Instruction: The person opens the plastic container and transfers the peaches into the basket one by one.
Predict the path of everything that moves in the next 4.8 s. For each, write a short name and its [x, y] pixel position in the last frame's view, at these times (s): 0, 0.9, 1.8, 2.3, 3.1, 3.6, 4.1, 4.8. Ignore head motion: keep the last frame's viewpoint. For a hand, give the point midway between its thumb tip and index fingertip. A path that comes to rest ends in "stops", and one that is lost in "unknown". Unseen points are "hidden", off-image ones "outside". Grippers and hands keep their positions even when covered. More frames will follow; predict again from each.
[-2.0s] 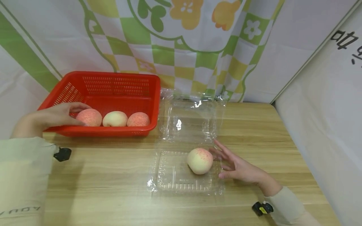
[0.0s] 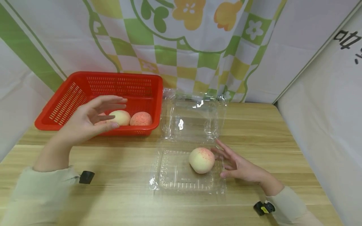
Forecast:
pale yellow peach with pink blush: [202, 160] [202, 160] [202, 160] [202, 162] [202, 167] [202, 168] [198, 163] [196, 154]
left hand: [117, 113] [181, 149] [194, 155] [196, 158] [197, 162] [196, 164] [193, 160] [189, 151]

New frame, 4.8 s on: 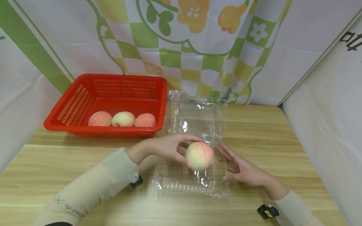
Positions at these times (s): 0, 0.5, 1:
pale yellow peach with pink blush: [199, 156] [192, 148] [171, 127]
left hand: [193, 153] [185, 146] [164, 127]

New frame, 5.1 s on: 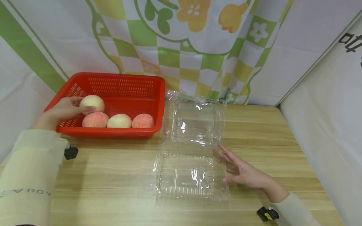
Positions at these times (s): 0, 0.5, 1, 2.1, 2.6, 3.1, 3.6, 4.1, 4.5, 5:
clear plastic clamshell container: [191, 148] [191, 148] [191, 148] [191, 148] [191, 148] [191, 150] [193, 150] [199, 152] [204, 152] [213, 143]
right hand: [216, 159] [216, 159] [216, 159] [215, 158] [218, 156] [217, 157] [219, 156] [228, 158] [234, 158] [247, 152]

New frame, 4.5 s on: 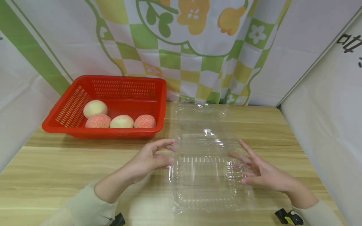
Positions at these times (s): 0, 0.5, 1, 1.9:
clear plastic clamshell container: [205, 151] [214, 143] [235, 125] [259, 122]
left hand: [172, 149] [181, 141] [201, 121] [230, 117]
right hand: [235, 157] [247, 150] [265, 132] [287, 124]

